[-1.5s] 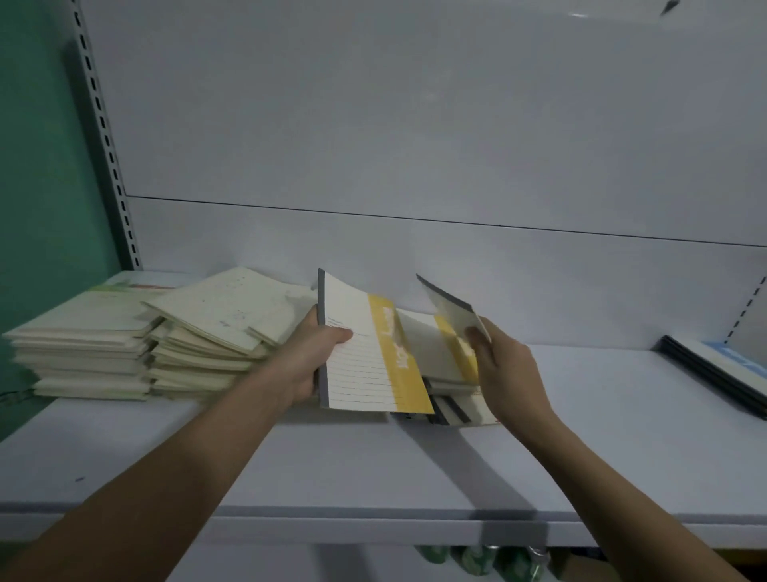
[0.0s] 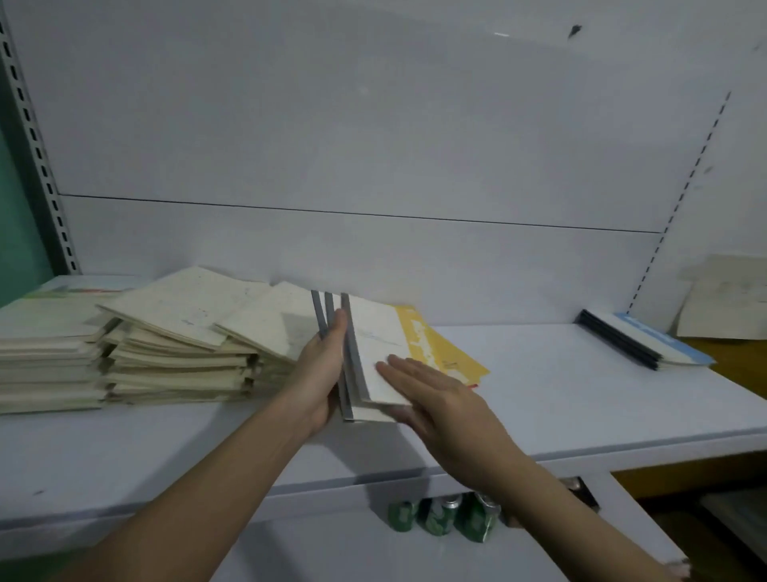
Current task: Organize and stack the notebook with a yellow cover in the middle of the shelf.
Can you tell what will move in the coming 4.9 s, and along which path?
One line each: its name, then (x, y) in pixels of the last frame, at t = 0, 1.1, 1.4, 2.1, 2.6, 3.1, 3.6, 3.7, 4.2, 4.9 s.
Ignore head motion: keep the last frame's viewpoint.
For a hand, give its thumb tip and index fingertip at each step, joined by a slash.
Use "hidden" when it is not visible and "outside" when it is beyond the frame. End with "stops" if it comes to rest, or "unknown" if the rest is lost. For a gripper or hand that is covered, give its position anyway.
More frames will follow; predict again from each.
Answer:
bunch of yellow-striped notebooks: (372, 354) (572, 351) (571, 356) (567, 349) (575, 349) (582, 348) stops
bunch of yellow-striped notebooks: hidden (399, 331) (399, 331) (399, 331) (399, 331) (399, 331) (399, 331) (399, 331) (417, 310) (321, 309)
left hand: (348, 316)/(368, 327) (567, 359)/(565, 361) (577, 357)/(563, 347) (599, 369)/(565, 340) (607, 371)/(573, 338) (514, 346)/(497, 345) (381, 327)/(372, 320) (357, 334)/(355, 329) (370, 310)/(375, 315) (324, 313)/(320, 296)
right hand: (391, 403)/(378, 365) (631, 363)/(623, 360) (618, 360)/(615, 353) (624, 360)/(610, 346) (631, 353)/(623, 335) (559, 358)/(542, 346) (412, 366)/(407, 328) (391, 368)/(391, 328) (443, 326)/(423, 314) (385, 367)/(386, 329)

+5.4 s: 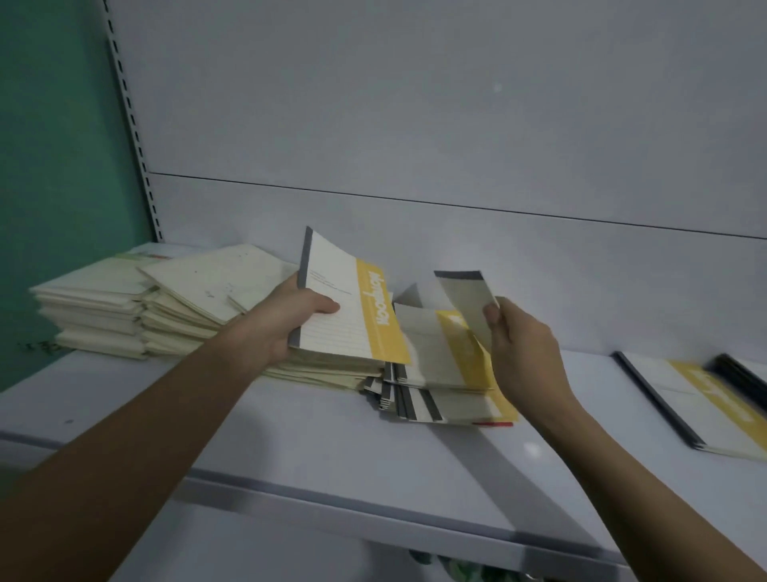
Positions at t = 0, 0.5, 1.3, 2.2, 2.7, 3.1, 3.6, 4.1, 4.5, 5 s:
bunch of yellow-striped notebooks: (348, 302) (366, 306) (355, 340) (469, 365) (657, 406) (677, 398) (687, 401) (691, 402) (710, 405) (710, 405)
left hand: (336, 304)/(336, 281) (355, 308)/(355, 289) (331, 340)/(330, 318) (447, 355)/(439, 331) (657, 415)/(627, 384) (656, 406)/(657, 408) (694, 412)/(678, 395) (684, 403)/(680, 390) (595, 421)/(583, 399) (385, 394)/(388, 381)
right hand: (493, 304)/(485, 333) (424, 334)/(403, 319) (475, 326)/(475, 364) (525, 411)/(520, 372) outside/(748, 406) outside/(766, 420) (762, 426)/(755, 427) outside/(758, 407) (698, 423)/(679, 400) (426, 395)/(432, 356)

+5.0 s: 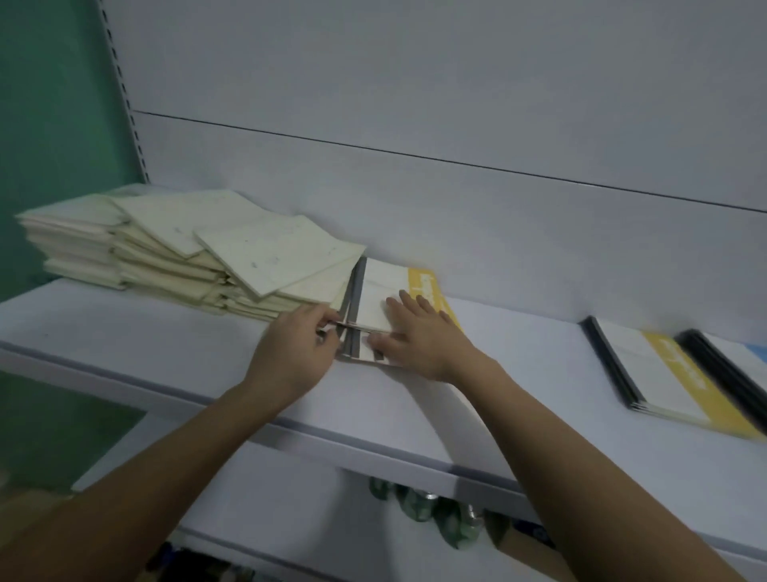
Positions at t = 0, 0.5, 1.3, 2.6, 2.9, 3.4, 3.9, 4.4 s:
bunch of yellow-striped notebooks: (393, 296) (402, 320) (308, 265) (304, 277) (300, 281) (336, 290) (428, 295) (596, 328)
left hand: (330, 331)/(337, 321) (340, 303)/(337, 320) (281, 259)/(272, 228) (275, 269)/(262, 231) (269, 269)/(257, 235) (299, 263)/(296, 234) (416, 287)/(399, 260) (584, 352)/(584, 315)
right hand: (371, 336)/(387, 304) (387, 351)/(385, 329) (362, 326)/(395, 294) (368, 310)/(384, 291) (344, 347)/(377, 331) (423, 274)/(407, 270) (456, 307)/(464, 281) (669, 374)/(668, 333)

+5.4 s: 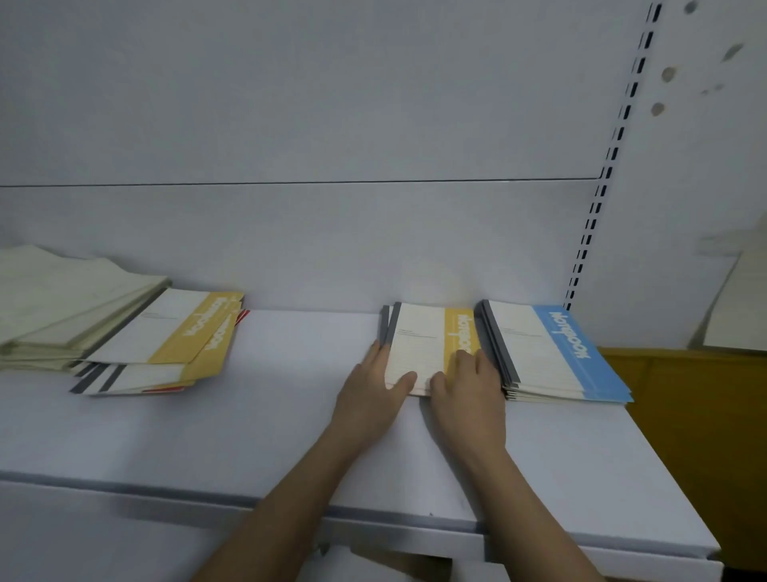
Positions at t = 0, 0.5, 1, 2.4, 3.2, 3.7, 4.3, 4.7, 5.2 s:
bunch of yellow-striped notebooks: (165, 326) (165, 326) (165, 326) (98, 342) (57, 325) (58, 334) (39, 328) (67, 335) (97, 359)
left hand: (414, 373)/(410, 352) (359, 396)/(350, 364) (108, 370)/(120, 363) (30, 328)/(59, 312) outside outside/(31, 312) outside outside (11, 366)/(23, 338)
right hand: (444, 377)/(453, 377) (442, 374)/(437, 351) (227, 391)/(222, 372) outside/(17, 351) (124, 309)/(124, 330) outside (125, 349)/(136, 352) (18, 295)/(27, 304) outside/(17, 397)

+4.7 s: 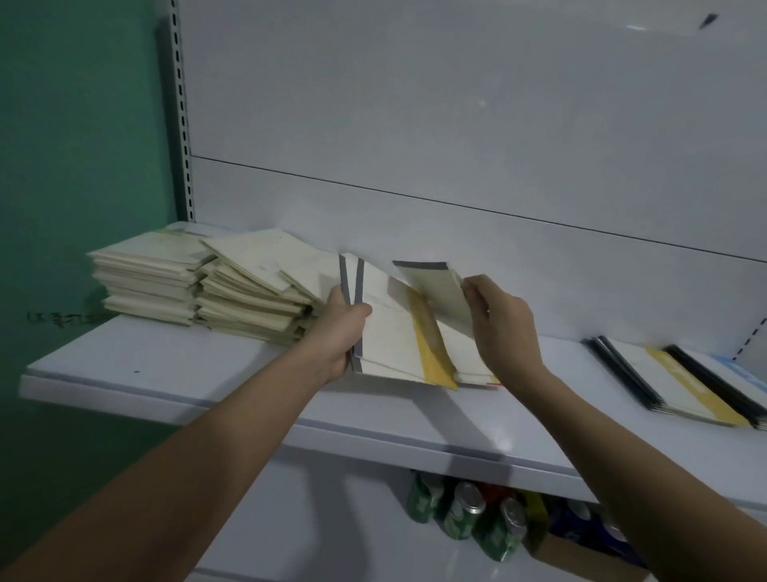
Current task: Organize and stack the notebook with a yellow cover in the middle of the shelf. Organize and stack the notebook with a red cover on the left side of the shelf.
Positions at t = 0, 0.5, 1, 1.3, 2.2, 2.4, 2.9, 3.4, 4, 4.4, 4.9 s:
bunch of yellow-striped notebooks: (395, 324) (518, 355) outside (758, 448) (664, 378) (671, 377) stops
bunch of yellow-striped notebooks: hidden hidden (469, 342) (469, 342) (469, 342) (469, 342) (469, 342) (469, 342) (469, 342) (478, 357) (440, 316)
left hand: (364, 309)/(364, 293) (486, 350)/(467, 326) (764, 472)/(721, 430) (753, 466)/(699, 406) (668, 384)/(652, 373) (681, 378)/(663, 373) (685, 439)/(641, 413) (542, 418)/(505, 408) (439, 368)/(430, 367) (427, 345)/(436, 367) (428, 307)/(438, 291)
right hand: (473, 289)/(466, 297) (582, 391)/(563, 378) outside outside (703, 394)/(693, 397) (708, 390)/(701, 387) (738, 430)/(700, 405) (610, 417)/(593, 369) (475, 384)/(484, 341) (477, 384)/(467, 363) (459, 376)/(459, 321)

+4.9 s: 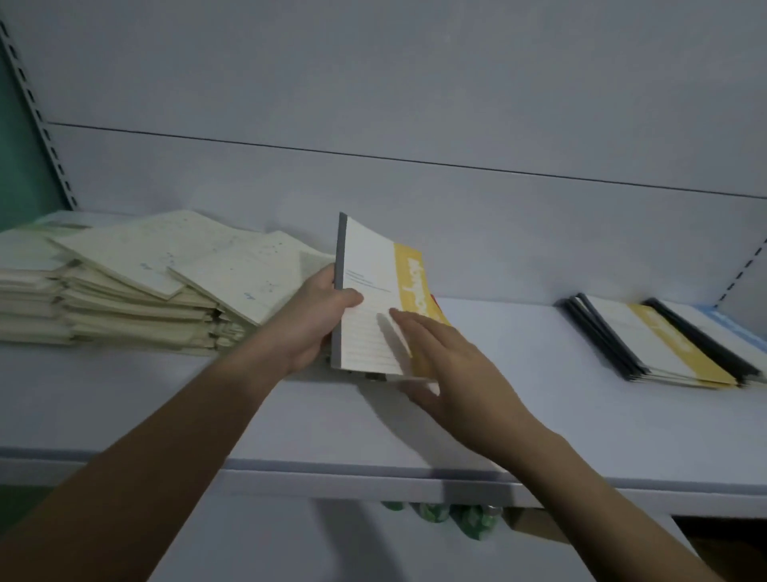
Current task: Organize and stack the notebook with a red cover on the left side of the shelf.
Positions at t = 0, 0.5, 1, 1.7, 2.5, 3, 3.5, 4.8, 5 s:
bunch of yellow-striped notebooks: (383, 300) (316, 293) (361, 297) (324, 300) (349, 341) (425, 397) (712, 514) (627, 342) (629, 340)
red-striped notebook: hidden hidden (427, 337) (415, 334) (422, 307) (482, 445) outside (670, 336) (678, 337)
left hand: (358, 297)/(372, 274) (280, 284)/(291, 263) (328, 266)/(343, 269) (291, 299)/(292, 269) (296, 338)/(297, 305) (435, 415)/(430, 375) outside (642, 350)/(640, 316) (628, 345)/(623, 309)
right hand: (399, 381)/(396, 313) (404, 362)/(408, 375) (368, 344)/(363, 317) (393, 380)/(391, 337) (457, 341)/(438, 308) (486, 499)/(468, 425) outside (673, 348)/(673, 336) (689, 338)/(685, 318)

